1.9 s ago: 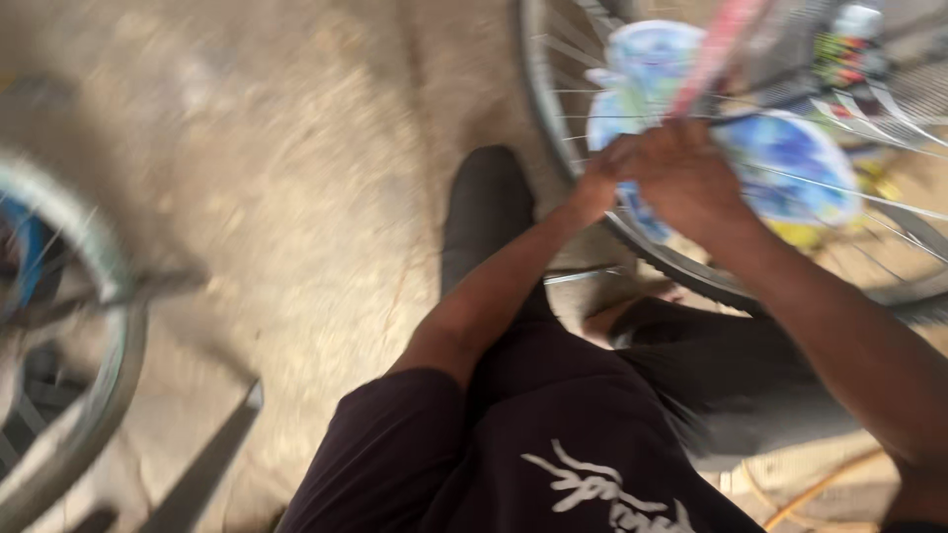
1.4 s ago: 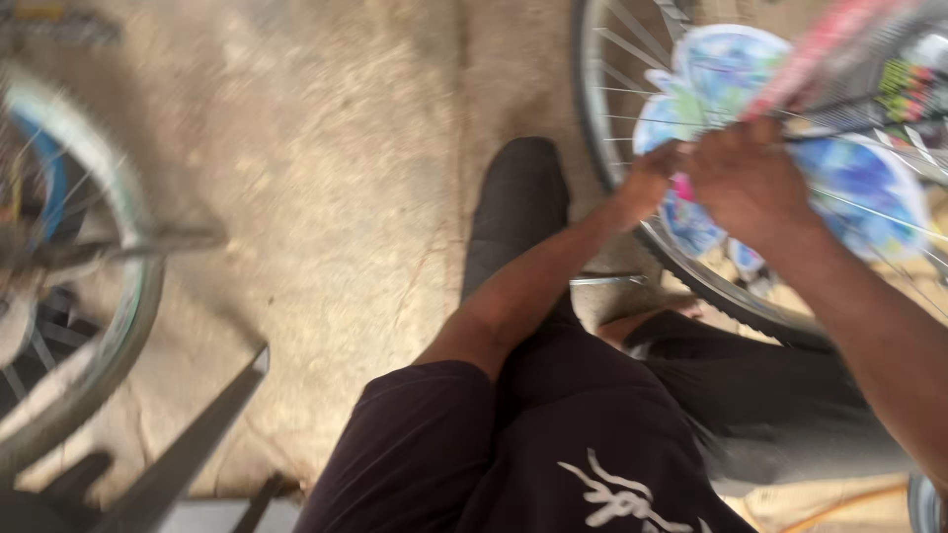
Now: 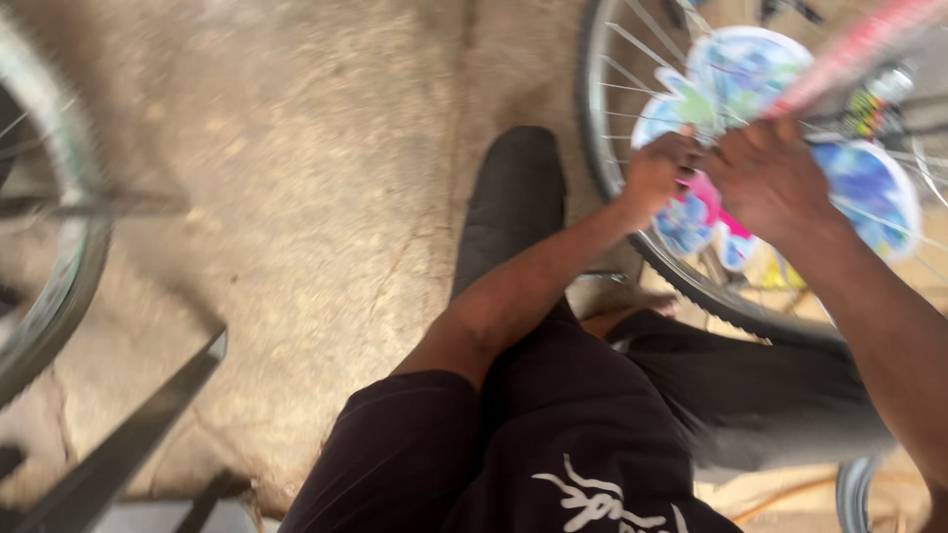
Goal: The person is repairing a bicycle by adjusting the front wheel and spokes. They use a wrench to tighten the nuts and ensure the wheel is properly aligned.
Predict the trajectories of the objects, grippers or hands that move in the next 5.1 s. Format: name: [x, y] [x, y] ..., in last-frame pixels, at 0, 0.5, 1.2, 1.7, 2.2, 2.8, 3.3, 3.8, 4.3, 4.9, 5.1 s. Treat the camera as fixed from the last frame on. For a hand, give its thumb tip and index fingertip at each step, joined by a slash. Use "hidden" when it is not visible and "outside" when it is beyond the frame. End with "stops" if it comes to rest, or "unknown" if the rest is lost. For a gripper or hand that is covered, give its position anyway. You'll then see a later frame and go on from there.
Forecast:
red bicycle with butterfly-decorated front wheel: [778, 111] [786, 104] [784, 125] [777, 130] [809, 133] [820, 139] [839, 129] [865, 176] [926, 27] [903, 127] [857, 132]
long silver wrench: [601, 275] [601, 275] [601, 275] [601, 275] [601, 275] [601, 275] [601, 275] [601, 275] [612, 270] [663, 232] [739, 278]
black metal basket support bracket: [874, 126] [919, 121] outside [936, 143] outside outside outside outside outside outside outside
left hand: [683, 141]/[695, 155] [686, 119]/[709, 144] [701, 123]/[716, 148] [702, 139]/[702, 167] [793, 140]/[763, 161] [758, 159]/[728, 156] [815, 186]/[800, 177] outside outside outside outside
right hand: [726, 180]/[718, 168] [740, 170]/[739, 165] [750, 192]/[721, 160] [721, 182]/[722, 170] [873, 163]/[891, 157] [894, 166]/[906, 168] [886, 166]/[902, 171] [795, 201]/[817, 195] [587, 260]/[585, 252] [667, 234]/[669, 231] [728, 229]/[733, 224]

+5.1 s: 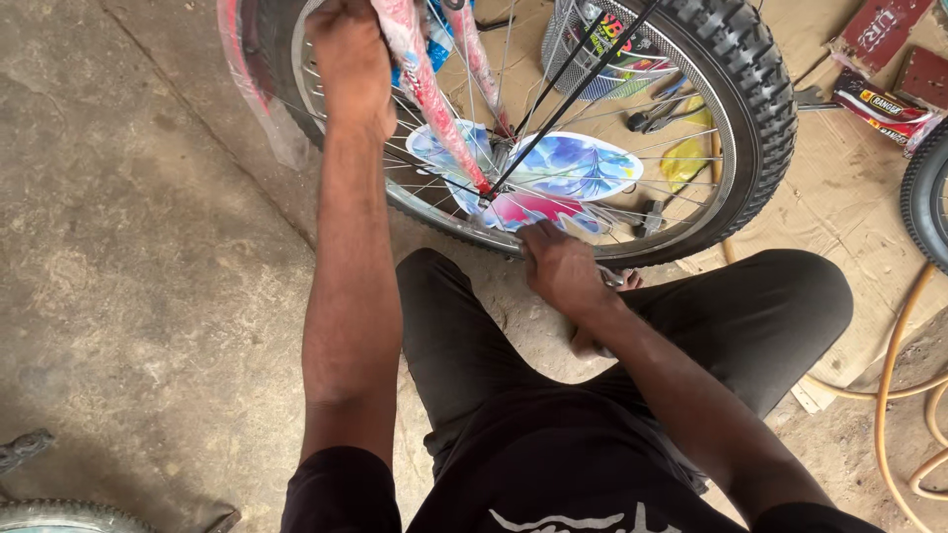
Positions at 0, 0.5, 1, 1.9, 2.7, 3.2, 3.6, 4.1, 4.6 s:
red bicycle with butterfly-decorated front wheel: [496, 155] [490, 167] [489, 153] [502, 153] [509, 154] [512, 160] [507, 163] [514, 148] [516, 146]
long silver wrench: [570, 264] [526, 243] [445, 230] [405, 194] [494, 207] [456, 186] [431, 222] [538, 252] [556, 232]
black metal basket support bracket: [585, 86] [585, 86] [585, 86] [594, 64] [599, 72] [597, 81] [589, 83] [597, 67] [596, 70]
left hand: outside/[391, 6] [365, 3]/[388, 30] [441, 222]/[461, 244] [442, 200]/[448, 191] [507, 215]/[516, 189] [460, 203]/[461, 197] [466, 218]/[482, 219] [561, 262]/[568, 254] [589, 284]/[587, 232]
right hand: [526, 248]/[525, 242] [519, 249]/[520, 242] [558, 178]/[551, 163] [600, 50]/[600, 72] [607, 51]/[613, 64] [605, 55]/[619, 70] [604, 50]/[615, 66] [605, 47]/[613, 58] [606, 46]/[615, 57]

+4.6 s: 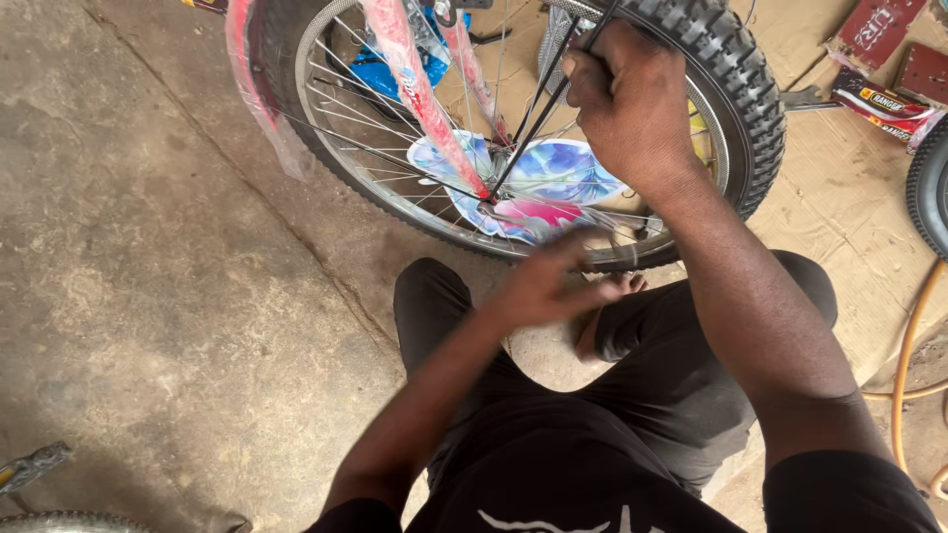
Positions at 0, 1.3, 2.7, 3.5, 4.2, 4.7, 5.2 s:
red bicycle with butterfly-decorated front wheel: [496, 163] [496, 164] [510, 161] [505, 177] [453, 147] [507, 175] [492, 158]
long silver wrench: [548, 241] [536, 254] [536, 254] [500, 238] [383, 195] [398, 172] [390, 192]
black metal basket support bracket: [566, 86] [588, 68] [583, 60] [589, 79] [607, 54] [593, 132] [593, 132]
left hand: [587, 290]/[582, 238] [471, 203]/[461, 191] [515, 135]/[486, 117] [605, 102]/[584, 95] [563, 137]/[554, 106] [442, 50]/[426, 50] [379, 30]/[360, 36]
right hand: [574, 62]/[583, 71] [568, 78]/[583, 99] [558, 93]/[562, 95] [485, 244]/[490, 245] [439, 193]/[410, 200] [452, 178]/[419, 191] [451, 198]/[429, 199]

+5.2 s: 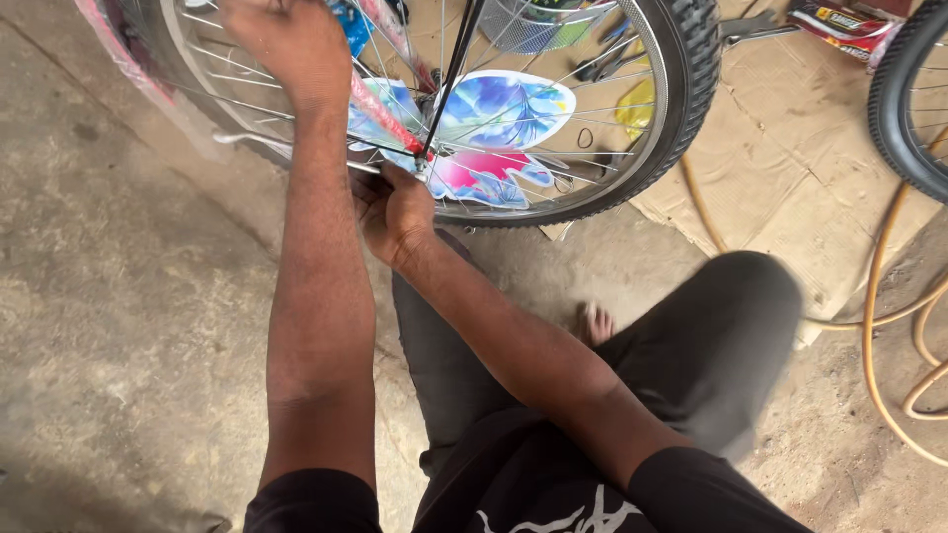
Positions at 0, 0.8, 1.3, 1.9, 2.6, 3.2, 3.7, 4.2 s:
red bicycle with butterfly-decorated front wheel: [427, 118] [409, 115] [419, 114] [380, 96] [380, 89] [401, 131] [391, 114] [391, 112]
long silver wrench: [318, 157] [476, 215] [435, 168] [420, 170] [404, 173] hidden hidden [420, 189]
black metal basket support bracket: [462, 44] [462, 44] [462, 44] outside outside outside outside outside
left hand: outside [274, 0]/[266, 16] [333, 34]/[289, 31] [452, 11]/[457, 29] outside/[472, 26] [472, 14]/outside [471, 34]/outside [456, 17]/outside
right hand: [388, 162]/[365, 165] [422, 202]/[434, 204] [421, 188]/[421, 176] [427, 197]/[424, 184] [407, 213]/[402, 193] [411, 195]/[403, 175] [424, 216]/[420, 196] [416, 224]/[412, 207]

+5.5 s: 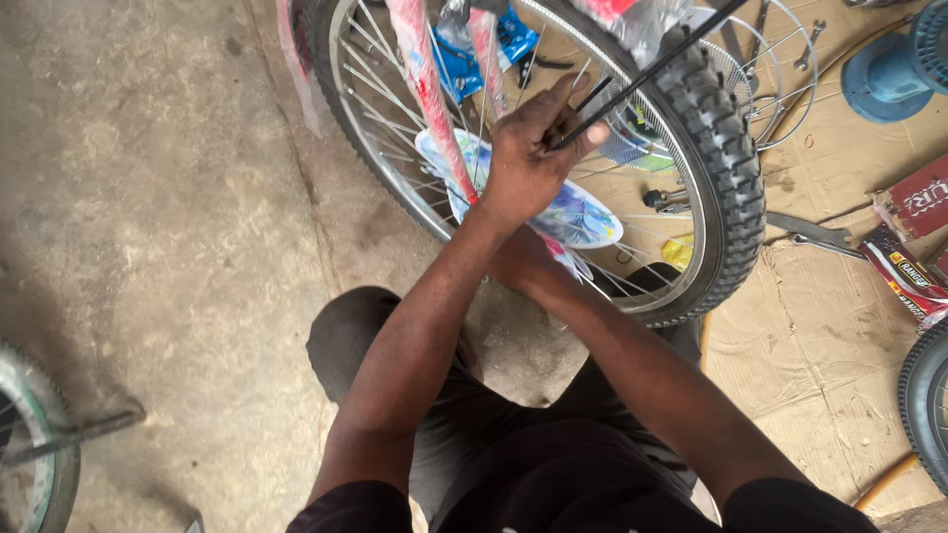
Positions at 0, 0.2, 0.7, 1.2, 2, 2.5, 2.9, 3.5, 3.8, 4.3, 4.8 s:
long silver wrench: hidden hidden hidden [474, 272] [508, 269] [486, 270] [474, 276] [479, 278] [482, 279] [487, 280] [496, 273]
black metal basket support bracket: [630, 89] [634, 78] [642, 80] [629, 79] [626, 85] [622, 73] [632, 78] [628, 84] [641, 92] [654, 98] [629, 88]
left hand: [604, 128]/[580, 68] [602, 134]/[574, 67] [597, 134]/[573, 64] [599, 132]/[577, 56] [590, 137]/[570, 66] [594, 127]/[566, 49] [606, 131]/[585, 60] [599, 142]/[575, 67] [600, 148]/[574, 68] [605, 150]/[575, 64] [597, 146]/[575, 72]
right hand: [464, 240]/[473, 233] [480, 255]/[485, 241] [478, 272]/[481, 261] [477, 278]/[473, 252] [510, 292]/[520, 285] [479, 278]/[482, 257] [476, 283]/[469, 264] [487, 266]/[488, 251] [494, 269]/[493, 263] [488, 268]/[486, 250] [481, 277]/[507, 299]

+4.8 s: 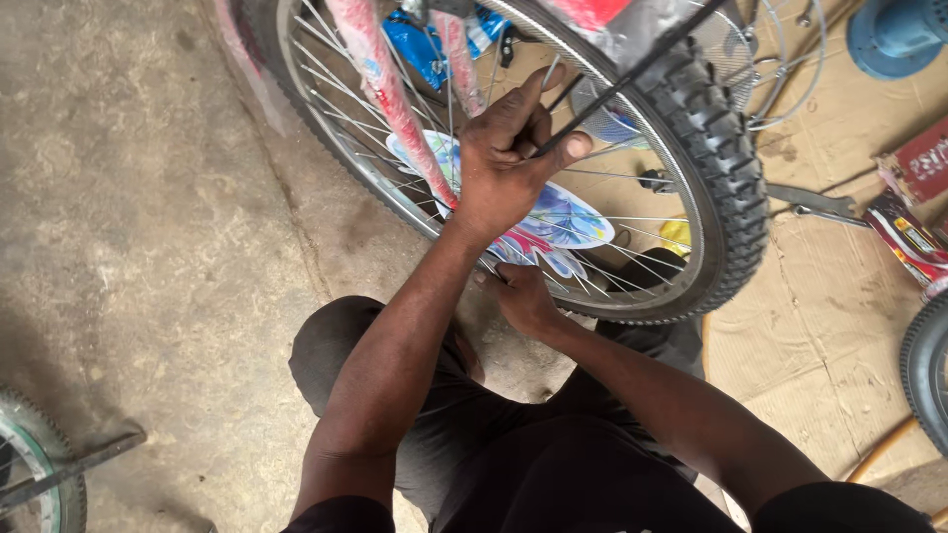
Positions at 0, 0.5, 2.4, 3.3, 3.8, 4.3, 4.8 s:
red bicycle with butterfly-decorated front wheel: [462, 178] [475, 169] [460, 182] [468, 190] [476, 204] [476, 197] [431, 234]
long silver wrench: [493, 271] [498, 273] [579, 94] [540, 58] [518, 195] [552, 182] [500, 187]
black metal basket support bracket: [615, 89] [644, 77] [523, 150] stops
left hand: [586, 145]/[556, 67] [607, 138]/[574, 53] outside [277, 81]/[307, 71] [623, 376]/[493, 311] [615, 365]/[480, 284] [521, 384]/[378, 271]
right hand: [478, 277]/[506, 297] [482, 271]/[504, 281] [575, 54]/[563, 51] [529, 33]/[517, 43] [497, 203]/[496, 197] [524, 187]/[526, 183] [482, 208]/[477, 195]

